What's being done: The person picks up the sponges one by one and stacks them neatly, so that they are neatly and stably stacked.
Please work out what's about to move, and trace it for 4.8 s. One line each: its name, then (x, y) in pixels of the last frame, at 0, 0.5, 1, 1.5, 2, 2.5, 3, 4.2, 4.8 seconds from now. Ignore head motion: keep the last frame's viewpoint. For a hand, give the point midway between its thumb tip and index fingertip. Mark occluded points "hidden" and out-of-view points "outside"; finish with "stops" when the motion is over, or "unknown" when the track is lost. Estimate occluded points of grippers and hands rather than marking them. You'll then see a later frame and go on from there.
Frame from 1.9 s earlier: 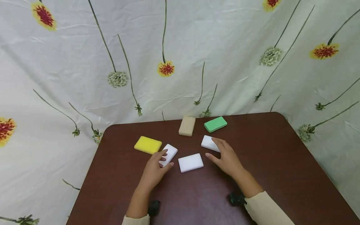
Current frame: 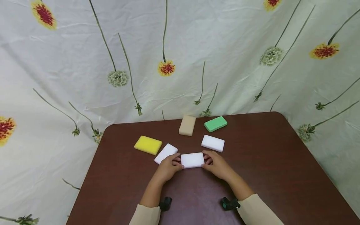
right hand: (196, 158) (195, 159) (195, 159) (198, 156) (203, 151) (211, 146) stops

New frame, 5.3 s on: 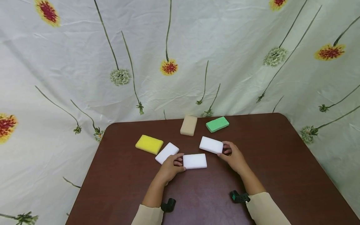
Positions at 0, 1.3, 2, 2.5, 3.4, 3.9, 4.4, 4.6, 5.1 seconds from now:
white sponge: (211, 145) (198, 156) (195, 158) stops
right hand: (213, 147) (200, 157) (197, 158) (197, 159) (196, 159) (197, 155) (204, 147) (207, 144) (213, 137)

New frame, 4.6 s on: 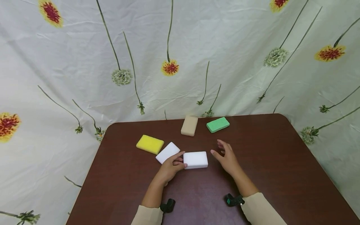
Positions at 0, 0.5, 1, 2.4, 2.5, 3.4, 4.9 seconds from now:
green sponge: (218, 124) (218, 124) (218, 124) (218, 124) (218, 124) (214, 127) (214, 131)
right hand: (207, 145) (213, 138) (219, 132) (221, 123) (220, 123) (215, 126) (216, 132)

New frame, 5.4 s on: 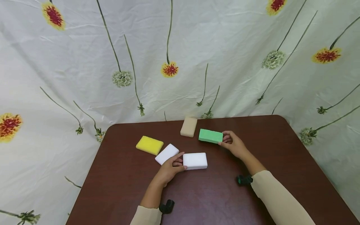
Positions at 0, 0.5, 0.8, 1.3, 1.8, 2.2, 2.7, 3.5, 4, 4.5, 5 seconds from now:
green sponge: (211, 136) (208, 140) (206, 143) (201, 149) (197, 156) stops
left hand: (179, 159) (179, 158) (178, 159) (179, 159) (178, 160) (178, 160) (178, 160) (178, 159) (178, 158) (177, 161) (167, 156)
right hand: (213, 137) (212, 141) (209, 144) (205, 150) (200, 155) stops

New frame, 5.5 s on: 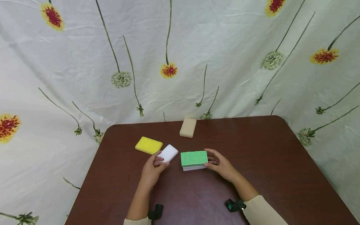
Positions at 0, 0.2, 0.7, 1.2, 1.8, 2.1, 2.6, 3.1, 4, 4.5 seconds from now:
white sponge: (167, 154) (167, 154) (166, 155) (166, 156) (166, 156) (166, 155) (165, 155) (164, 153) (175, 152) (184, 155)
left hand: (158, 157) (156, 157) (154, 160) (153, 161) (154, 162) (153, 161) (152, 160) (150, 157) (158, 153) (167, 155)

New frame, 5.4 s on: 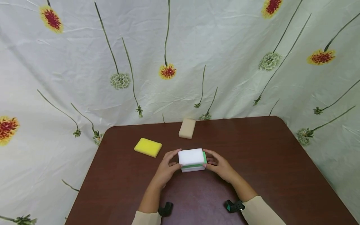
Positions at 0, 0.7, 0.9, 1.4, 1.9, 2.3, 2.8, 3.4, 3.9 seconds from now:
right hand: (196, 157) (196, 157) (195, 157) (195, 157) (196, 157) (197, 153) (197, 145) (192, 135) (188, 133)

